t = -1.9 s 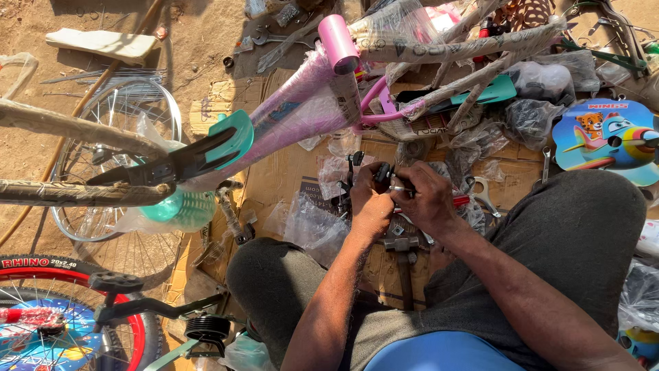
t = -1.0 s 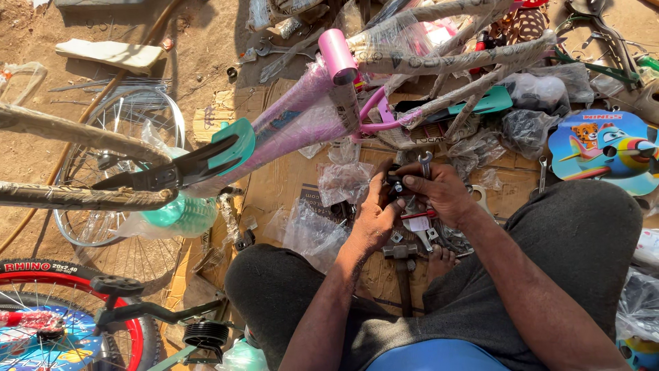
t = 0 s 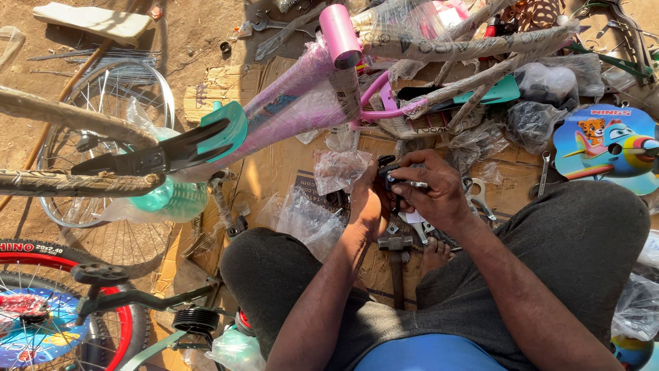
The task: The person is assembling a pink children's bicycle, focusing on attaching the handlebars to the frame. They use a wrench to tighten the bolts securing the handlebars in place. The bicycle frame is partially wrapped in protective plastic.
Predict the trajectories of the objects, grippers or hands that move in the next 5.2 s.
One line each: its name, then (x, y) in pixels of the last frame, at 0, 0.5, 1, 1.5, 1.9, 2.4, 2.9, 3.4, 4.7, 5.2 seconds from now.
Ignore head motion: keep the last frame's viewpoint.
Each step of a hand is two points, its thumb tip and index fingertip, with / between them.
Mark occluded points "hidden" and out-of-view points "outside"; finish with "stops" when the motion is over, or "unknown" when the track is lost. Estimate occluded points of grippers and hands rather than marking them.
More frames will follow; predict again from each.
black bicycle brake caliper: (387, 182) (389, 182) (390, 183) (389, 181) (377, 172) (384, 178) (381, 174) (381, 175) (378, 174) (376, 172)
small silver wrench: (414, 184) (410, 191) (411, 193) (409, 192) (435, 169) (406, 174) (406, 175) (400, 175) (409, 184) (393, 183)
left hand: (372, 167)/(395, 173) (374, 162)/(393, 172) (376, 162)/(391, 177) (375, 160)/(393, 178) (353, 154)/(383, 165) (370, 156)/(386, 181) (366, 156)/(386, 177) (366, 158)/(380, 184) stops
right hand: (395, 190)/(391, 177) (398, 190)/(397, 175) (394, 188)/(396, 178) (394, 184)/(399, 182) (430, 176)/(427, 161) (409, 168)/(394, 171) (400, 175)/(402, 171) (398, 171)/(398, 168) (407, 189)/(404, 176) (392, 185)/(390, 177)

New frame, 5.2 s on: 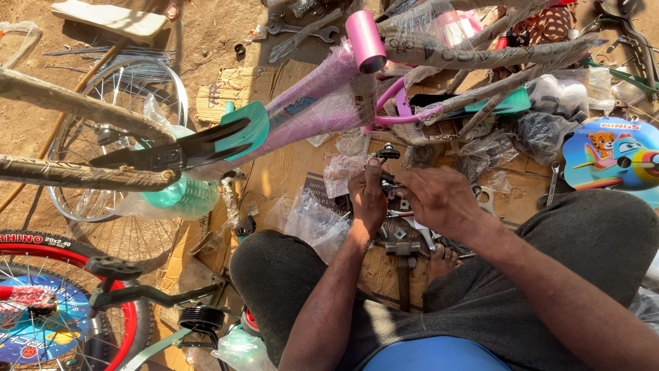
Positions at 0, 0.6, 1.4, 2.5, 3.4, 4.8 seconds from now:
black bicycle brake caliper: (385, 175) (378, 173) (378, 182) (386, 183) (387, 201) (399, 217)
small silver wrench: (402, 187) (395, 198) (391, 197) (409, 194) (447, 162) (416, 207)
left hand: (372, 159)/(385, 184) (361, 163)/(382, 179) (369, 168)/(377, 188) (371, 162)/(388, 184) (372, 193)/(384, 213) (417, 211)/(409, 188)
right hand: (401, 188)/(399, 180) (396, 204)/(398, 199) (386, 202)/(389, 196) (403, 196)/(400, 186) (440, 173)/(434, 172) (412, 210)/(411, 206)

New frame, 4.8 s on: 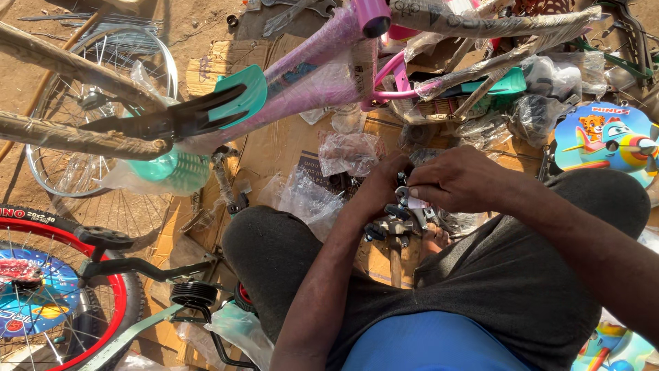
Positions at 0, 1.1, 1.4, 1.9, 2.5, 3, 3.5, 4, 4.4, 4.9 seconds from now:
black bicycle brake caliper: (398, 201) (400, 207) (403, 210) (409, 218) (365, 187) (402, 171) (409, 172) (394, 174) (398, 165) (379, 166)
small silver wrench: (417, 191) (418, 190) (426, 198) (435, 207) (393, 192) (435, 139) (452, 137) (416, 166) (410, 177) (403, 191)
left hand: (417, 195)/(409, 172) (425, 198)/(414, 183) (424, 202)/(415, 186) (418, 224)/(429, 200) (357, 144)/(363, 159) (373, 150)/(381, 160) (376, 154)/(395, 160) (369, 155)/(377, 145) (411, 168)/(387, 137) (397, 153)/(376, 128)
right hand: (414, 193)/(412, 189) (416, 195)/(415, 184) (415, 200)/(420, 186) (428, 218)/(426, 206) (379, 213)/(383, 184) (430, 148)/(421, 152) (443, 139)/(431, 143) (405, 162)/(405, 154) (412, 165)/(402, 162) (404, 197)/(399, 172)

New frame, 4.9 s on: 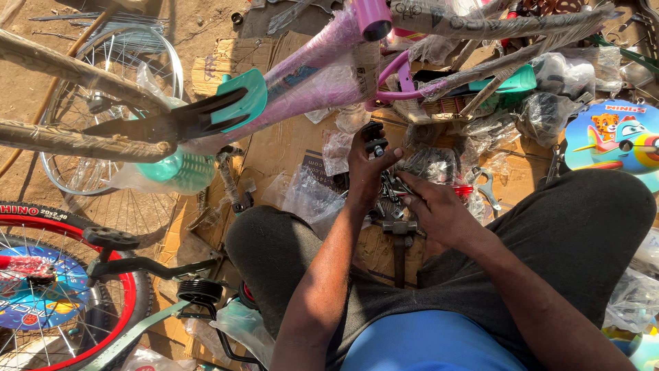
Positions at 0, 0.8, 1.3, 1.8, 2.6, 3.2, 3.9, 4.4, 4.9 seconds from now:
black bicycle brake caliper: (382, 165) (381, 168) (394, 169) (396, 171) (383, 161) (385, 161) (389, 167) (393, 177) (399, 181)
small silver wrench: (406, 191) (391, 187) (452, 158) (419, 174) (417, 182) (418, 186) (412, 192) (417, 210) hidden
left hand: (400, 153)/(379, 127) (381, 145)/(390, 143) (410, 151)/(406, 150) (411, 151)/(405, 148) (409, 150)/(382, 129) (397, 147)/(384, 134) (395, 149)/(398, 154) (427, 172)/(374, 129) (418, 179)/(395, 157)
right hand: (407, 196)/(402, 171) (389, 193)/(383, 169) (422, 167)/(424, 170) (403, 182)/(404, 188) (423, 191)/(415, 176) (419, 193)/(414, 176) (411, 196)/(405, 182) (425, 212)/(419, 190) (421, 135)/(414, 128)

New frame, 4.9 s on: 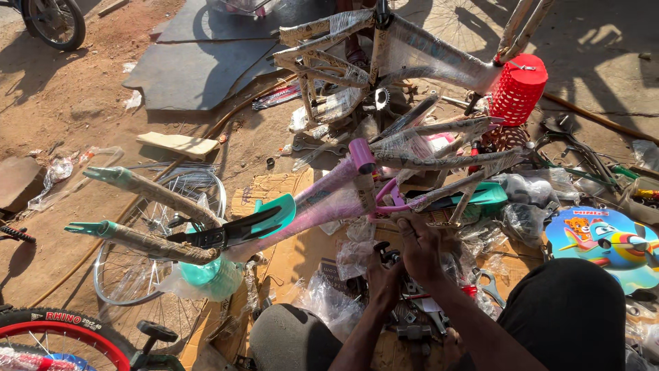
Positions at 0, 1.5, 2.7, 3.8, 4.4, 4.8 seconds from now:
black bicycle brake caliper: (391, 264) (387, 251) (392, 261) (415, 243) (406, 242) (402, 243)
small silver wrench: hidden outside (561, 212) hidden (436, 234) (430, 257)
left hand: (406, 260)/(387, 244) (388, 236)/(392, 238) (393, 254)/(398, 247) (411, 244)/(426, 239) (395, 240)/(409, 229) (389, 234)/(413, 217)
right hand: (401, 223)/(395, 218) outside (571, 230)/(557, 225) (511, 219)/(488, 221) (439, 238)/(437, 239) (428, 262)/(423, 251)

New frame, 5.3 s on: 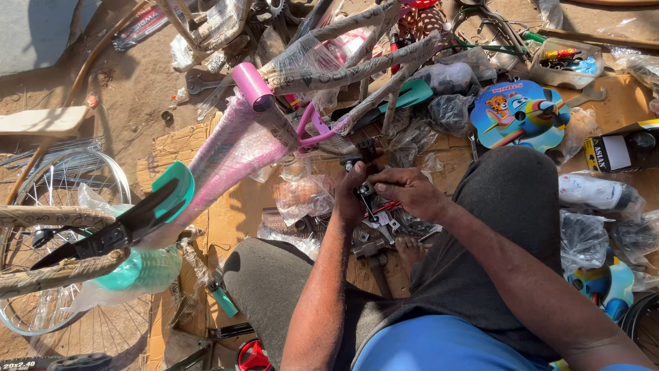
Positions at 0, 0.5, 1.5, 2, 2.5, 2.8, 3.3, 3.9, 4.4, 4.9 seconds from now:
black bicycle brake caliper: (359, 180) (353, 177) (359, 175) (351, 180) (345, 190) (342, 184) (338, 189) (366, 205) (348, 182) (352, 181)
small silver wrench: (379, 187) (369, 193) (398, 182) (385, 185) (372, 188) (364, 189) (351, 193) (392, 203) (384, 191) (378, 181)
left hand: (358, 166)/(376, 153) (361, 169)/(363, 173) (341, 160)/(347, 157) (346, 175)/(339, 165) (337, 177)/(333, 170) (325, 183)/(324, 173) (334, 179)/(329, 171) (339, 187)/(346, 189) (328, 180)/(338, 181) (336, 177)/(340, 181)
right hand: (377, 188)/(367, 182) (370, 194)/(364, 191) (389, 184)/(387, 178) unknown

